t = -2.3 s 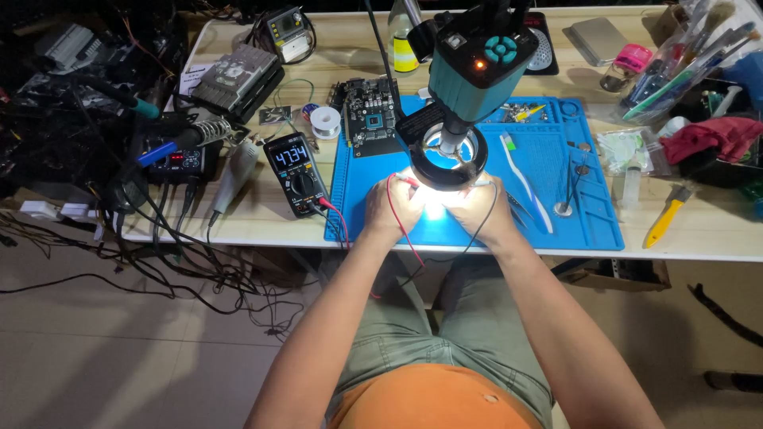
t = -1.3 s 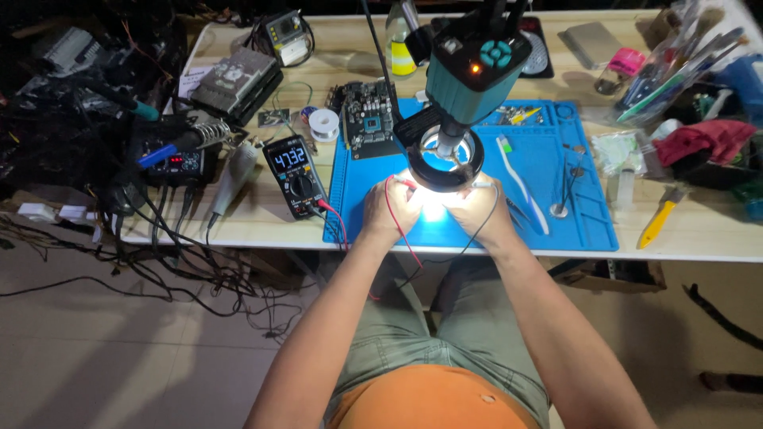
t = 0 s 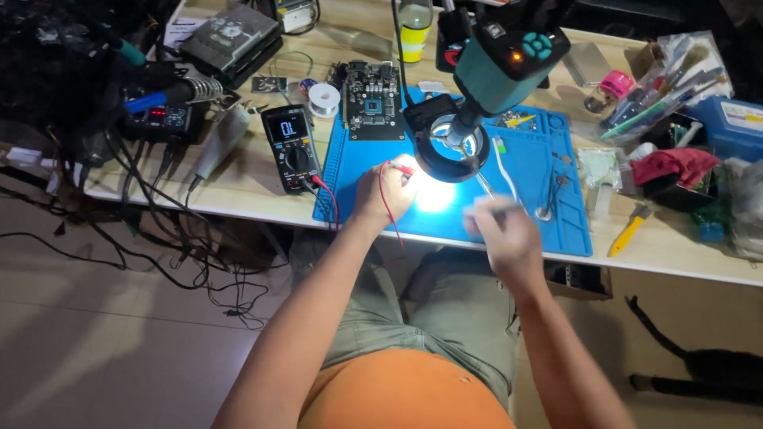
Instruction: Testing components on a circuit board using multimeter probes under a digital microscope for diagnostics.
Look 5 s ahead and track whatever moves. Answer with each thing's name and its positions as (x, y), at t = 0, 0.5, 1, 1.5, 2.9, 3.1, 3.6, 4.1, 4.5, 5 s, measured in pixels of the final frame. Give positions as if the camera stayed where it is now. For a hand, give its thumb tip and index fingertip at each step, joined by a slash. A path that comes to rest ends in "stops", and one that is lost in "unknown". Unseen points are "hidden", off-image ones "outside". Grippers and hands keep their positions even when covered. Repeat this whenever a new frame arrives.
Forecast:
black multimeter probe: (491, 214) (482, 162) (477, 165) (488, 159) (466, 161) stops
right hand: (470, 208)/(466, 224) (453, 163)/(455, 158) (446, 171)/(447, 170) (471, 157)/(462, 167) (436, 160)/(443, 162) (443, 163)/(446, 165) (443, 154)/(446, 157) (439, 161)/(443, 164) (442, 170)/(445, 172) (440, 167)/(443, 169)

